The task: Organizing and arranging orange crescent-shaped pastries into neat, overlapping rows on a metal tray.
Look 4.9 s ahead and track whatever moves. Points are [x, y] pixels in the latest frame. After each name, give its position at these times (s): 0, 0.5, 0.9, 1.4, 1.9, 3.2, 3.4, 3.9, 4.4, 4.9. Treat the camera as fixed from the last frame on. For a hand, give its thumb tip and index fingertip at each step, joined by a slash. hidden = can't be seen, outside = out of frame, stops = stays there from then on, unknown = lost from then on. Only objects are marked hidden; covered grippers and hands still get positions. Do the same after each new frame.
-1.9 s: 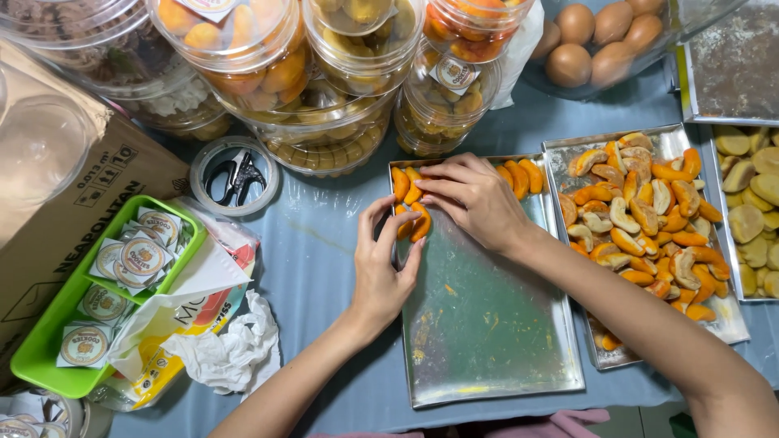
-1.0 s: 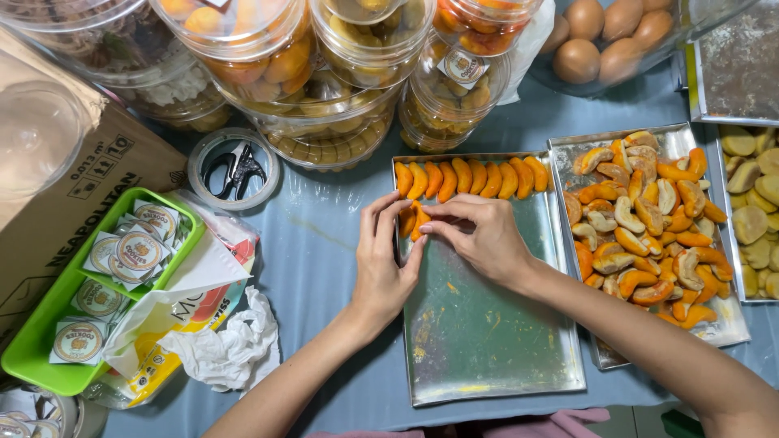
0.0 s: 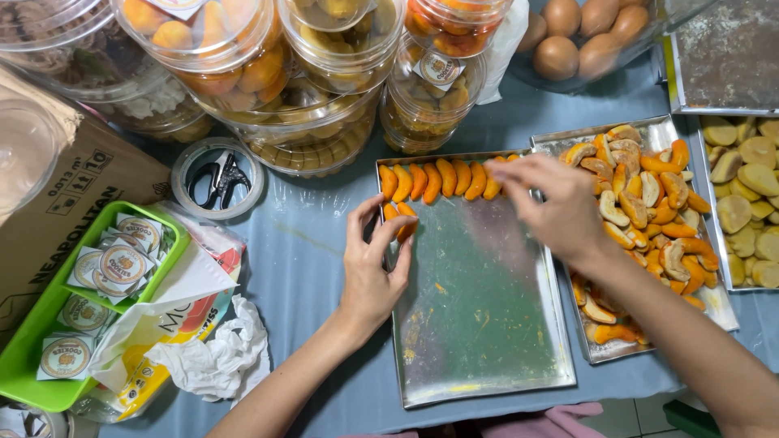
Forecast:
orange crescent pastry: [577, 153] [576, 145] [455, 229] [444, 244] [449, 241] [422, 214] stops
orange crescent pastry: [598, 167] [598, 167] [598, 167] [598, 167] [598, 167] [598, 167] [598, 167] [591, 165] [567, 159] [445, 234]
left hand: [409, 237]/[413, 218] [408, 236]/[413, 222] [409, 236]/[409, 217] [410, 238]/[408, 217] [410, 238]/[409, 217] [432, 255]/[430, 238] [445, 264]/[436, 237] [436, 255]/[433, 232] stops
right hand: [502, 177]/[490, 172] [582, 153]/[569, 144] [461, 246]/[460, 223] [457, 244]/[444, 236] [470, 249]/[462, 240] [428, 224]/[427, 208] [437, 226]/[427, 215] [584, 168]/[601, 160] [561, 171]/[571, 163] [469, 243]/[454, 233]

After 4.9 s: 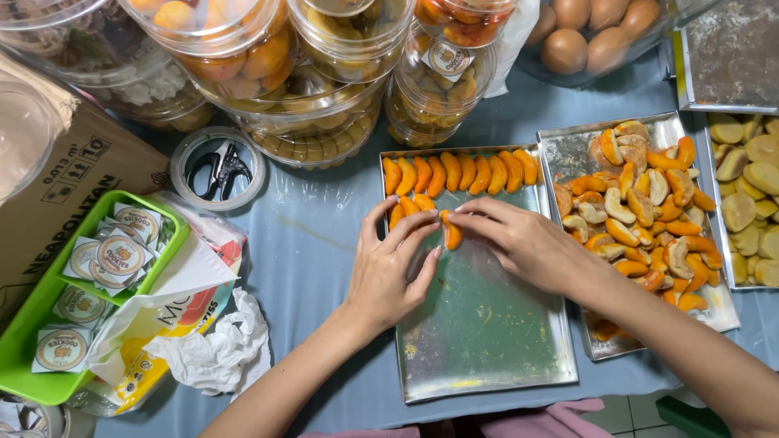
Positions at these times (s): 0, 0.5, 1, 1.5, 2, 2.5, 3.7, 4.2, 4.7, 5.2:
orange crescent pastry: [450, 229] [442, 213] [440, 203] stops
orange crescent pastry: [562, 200] [562, 200] [562, 200] [562, 200] [563, 194] [484, 217] [454, 210] [454, 208] [452, 199] [453, 197]
left hand: [438, 251]/[438, 228] [438, 251]/[438, 228] [448, 260]/[450, 223] [441, 263]/[451, 221] [439, 259]/[451, 222] [438, 261]/[451, 221] [438, 260]/[451, 220] [444, 266]/[451, 223] [467, 261]/[462, 220] [463, 259]/[463, 213]
right hand: [473, 238]/[459, 227] [445, 230]/[446, 208] [448, 224]/[445, 209] [486, 210]/[477, 203] [557, 199]/[553, 174] [500, 231]/[495, 215] [454, 234]/[453, 205] [455, 230]/[458, 200] [467, 238]/[460, 203] [560, 228]/[556, 204]

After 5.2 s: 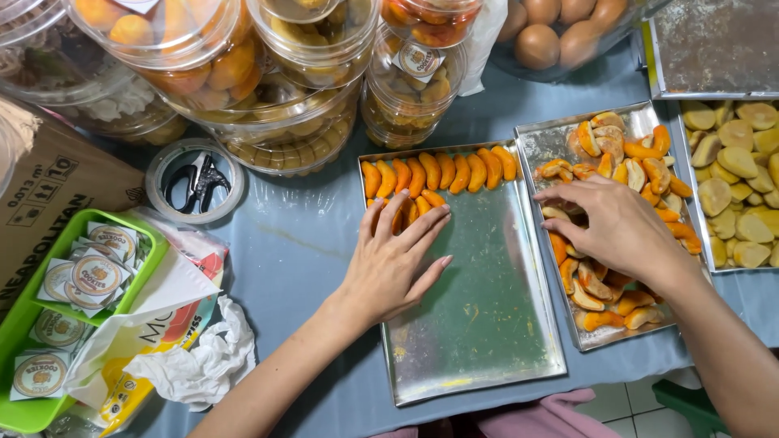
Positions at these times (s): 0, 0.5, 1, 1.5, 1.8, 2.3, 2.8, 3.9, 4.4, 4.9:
orange crescent pastry: [555, 215] [558, 196] [464, 222] [454, 215] [455, 215] [454, 208] [454, 204] hidden hidden hidden
left hand: [448, 259]/[446, 213] [446, 258]/[447, 215] [446, 258]/[447, 217] [445, 256]/[447, 216] [444, 256]/[447, 217] [443, 256]/[446, 217] [448, 256]/[447, 215] [463, 254]/[463, 213] stops
right hand: [544, 222]/[538, 198] [553, 213]/[549, 193] [468, 240]/[471, 229] [458, 232]/[455, 216] [449, 239]/[453, 209] [453, 225]/[454, 199] [450, 226]/[456, 191] [457, 190]/[423, 171] [450, 184]/[405, 178] [435, 192]/[399, 179]

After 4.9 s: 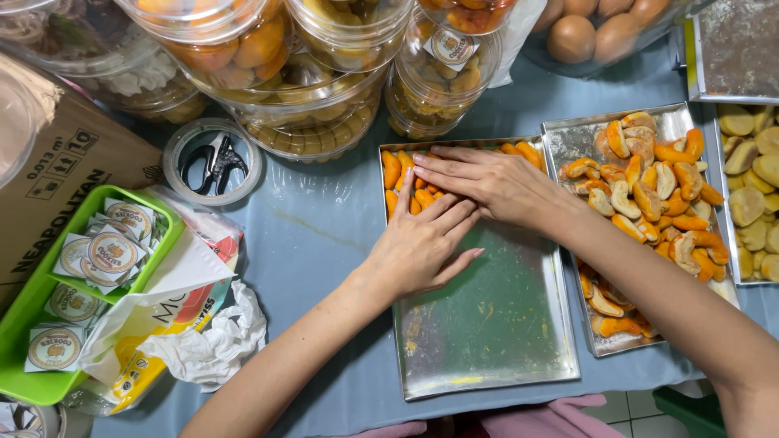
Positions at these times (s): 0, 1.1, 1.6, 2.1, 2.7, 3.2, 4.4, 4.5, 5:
left hand: [478, 249]/[480, 211] [468, 263]/[483, 207] [466, 268]/[480, 208] [464, 264]/[481, 209] [459, 263]/[482, 208] [469, 260]/[481, 205] [484, 270]/[457, 170] stops
right hand: [457, 186]/[420, 170] [535, 192]/[477, 167] [503, 192]/[464, 166] [495, 188]/[496, 161] [501, 194]/[481, 169] [507, 194]/[482, 168] [501, 207]/[474, 165] [500, 209]/[475, 165] [499, 203]/[477, 167]

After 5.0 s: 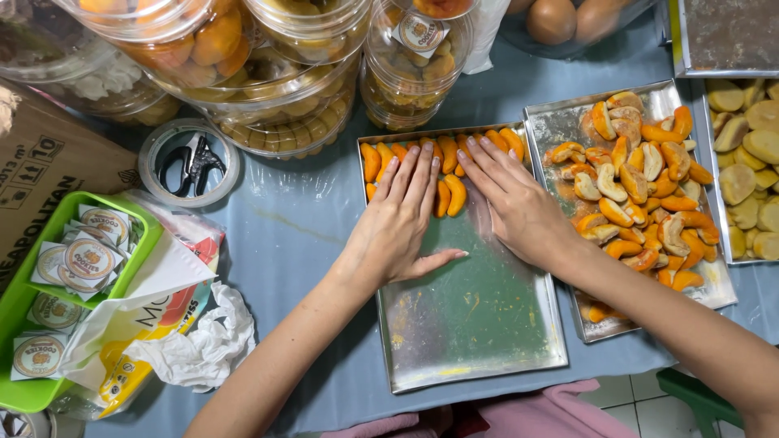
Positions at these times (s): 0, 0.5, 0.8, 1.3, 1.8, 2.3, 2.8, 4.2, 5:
orange crescent pastry: [585, 186] [585, 186] [585, 186] [584, 187] [515, 205] [481, 196] [471, 190] stops
orange crescent pastry: [578, 172] [578, 172] [578, 172] [578, 172] [578, 172] [578, 172] [578, 172] [539, 202] [495, 209]
left hand: [464, 258]/[437, 162] [471, 245]/[437, 156] [478, 262]/[472, 202] [477, 262]/[468, 200] [472, 260]/[467, 201] [470, 259]/[466, 202] [470, 261]/[466, 203] [475, 262]/[476, 204] [472, 262]/[476, 206]
right hand: [482, 192]/[458, 157] [478, 200]/[464, 162] [483, 221]/[463, 192] [564, 206]/[586, 168] [527, 214]/[511, 181] [492, 202]/[485, 187] [476, 207]/[473, 182] [532, 215]/[529, 187] [510, 217]/[509, 200]

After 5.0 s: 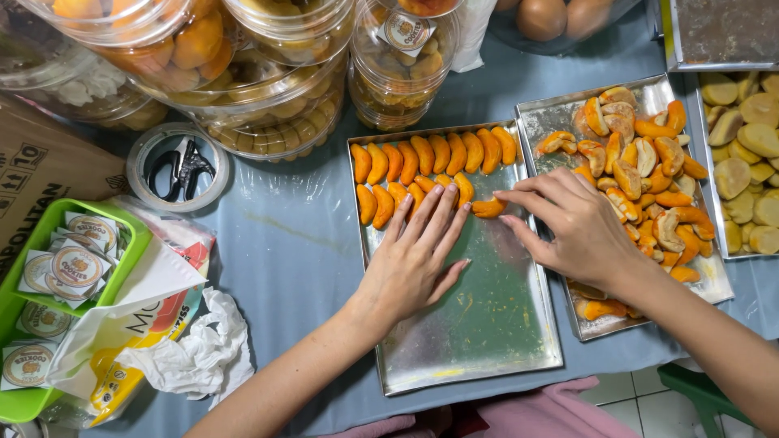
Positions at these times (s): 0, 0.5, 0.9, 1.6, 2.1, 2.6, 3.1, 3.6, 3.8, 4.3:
orange crescent pastry: [488, 208] [483, 206] [480, 194] [479, 191] [477, 180] stops
orange crescent pastry: [555, 142] [555, 142] [555, 142] [555, 142] [555, 142] [547, 164] [499, 196] [498, 199] [493, 238] [496, 256]
left hand: [467, 262]/[469, 205] [467, 262]/[469, 205] [465, 261]/[469, 206] [468, 260]/[470, 201] [490, 260]/[490, 200] [486, 257]/[490, 200] [481, 253]/[486, 208] [480, 253]/[486, 207] [481, 253]/[488, 206] [486, 263]/[488, 202]
right hand: [504, 216]/[503, 198] [496, 213]/[491, 198] [475, 215]/[481, 185] [477, 209]/[482, 184] [543, 172]/[520, 147] [544, 170]/[534, 156] [503, 217]/[510, 190] [491, 217]/[497, 188] [491, 250]/[493, 226] [590, 184]/[580, 168]

